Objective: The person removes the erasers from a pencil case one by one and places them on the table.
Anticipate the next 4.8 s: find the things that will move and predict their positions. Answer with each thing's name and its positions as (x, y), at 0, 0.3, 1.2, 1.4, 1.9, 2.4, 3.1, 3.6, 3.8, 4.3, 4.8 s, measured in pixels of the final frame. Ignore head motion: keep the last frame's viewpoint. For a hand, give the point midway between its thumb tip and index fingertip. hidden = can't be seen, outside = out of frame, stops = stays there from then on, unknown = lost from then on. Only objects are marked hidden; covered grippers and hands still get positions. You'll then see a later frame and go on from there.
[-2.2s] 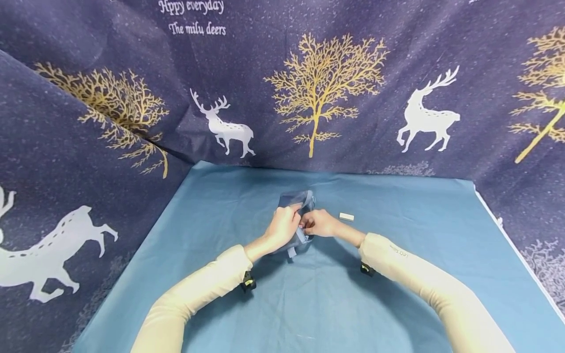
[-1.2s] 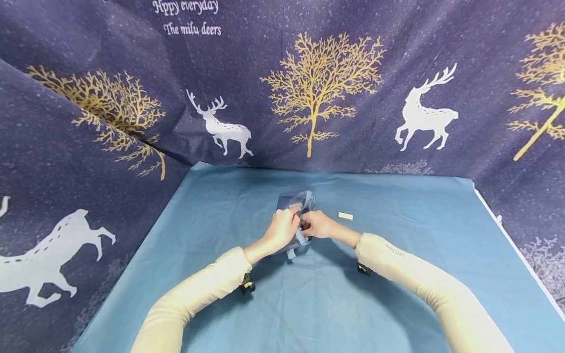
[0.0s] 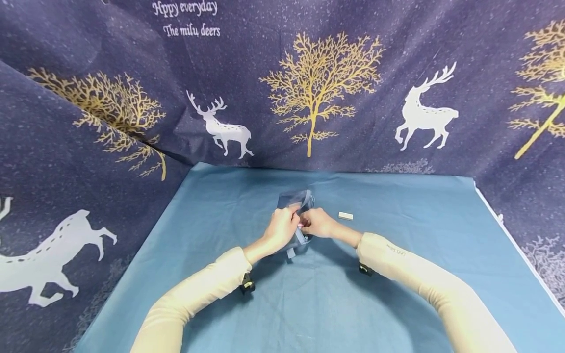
right hand: (299, 229) (299, 229) (301, 232) (301, 232) (300, 227) (300, 223) (303, 224) (306, 221) (307, 220) stops

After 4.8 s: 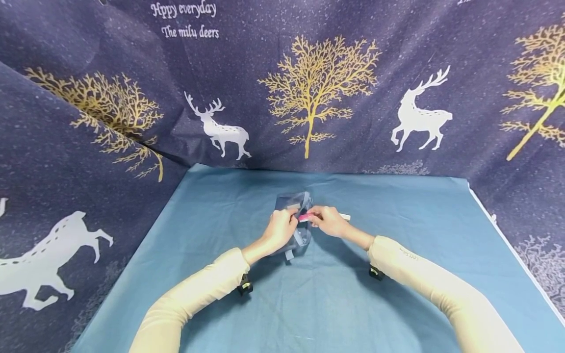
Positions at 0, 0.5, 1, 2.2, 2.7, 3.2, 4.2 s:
pink eraser: (305, 218) (308, 216) (310, 215) (318, 213) (320, 211) (323, 210) (329, 209)
right hand: (306, 217) (309, 216) (311, 215) (320, 212) (322, 211) (325, 211) (331, 208)

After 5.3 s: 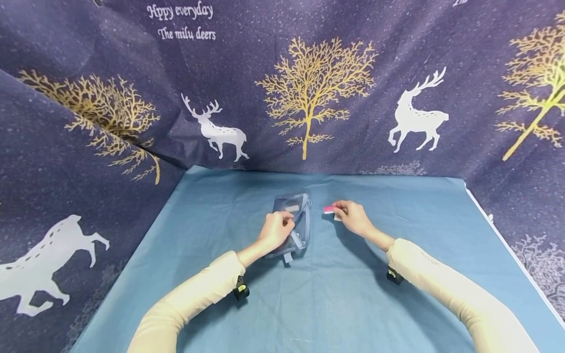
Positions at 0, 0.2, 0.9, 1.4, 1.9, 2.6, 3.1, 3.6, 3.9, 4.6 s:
pink eraser: (330, 209) (331, 209) (338, 209) (344, 209) stops
right hand: (332, 208) (334, 208) (342, 207) (347, 207) (349, 209) (349, 207) (343, 207) (330, 210) (321, 214) (310, 222)

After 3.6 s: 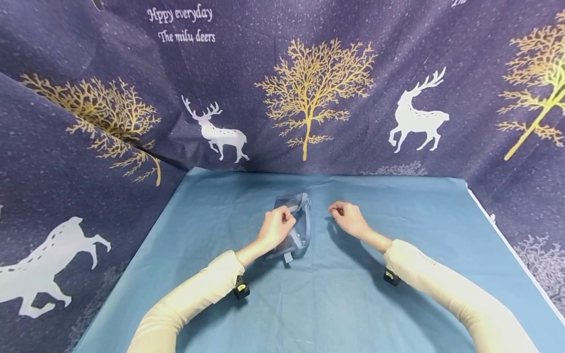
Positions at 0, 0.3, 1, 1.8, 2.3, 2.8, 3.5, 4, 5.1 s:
right hand: (330, 211) (321, 214) (311, 222) (303, 227) (299, 232) stops

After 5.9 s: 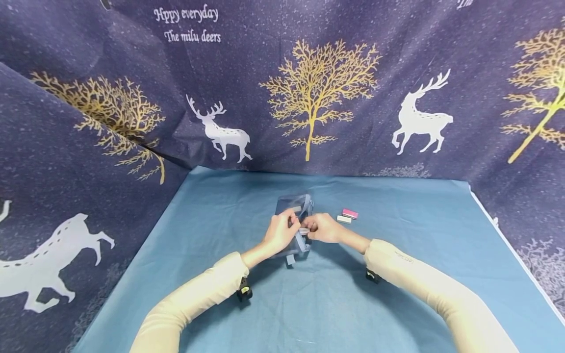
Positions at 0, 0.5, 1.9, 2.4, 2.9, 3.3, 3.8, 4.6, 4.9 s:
white eraser with pale lilac sleeve: (304, 230) (306, 231) (316, 231) (318, 233) (320, 234) (324, 238) (329, 239) (334, 241) (334, 241)
right hand: (305, 233) (308, 233) (320, 235) (321, 236) (324, 237) (328, 241) (333, 243) stops

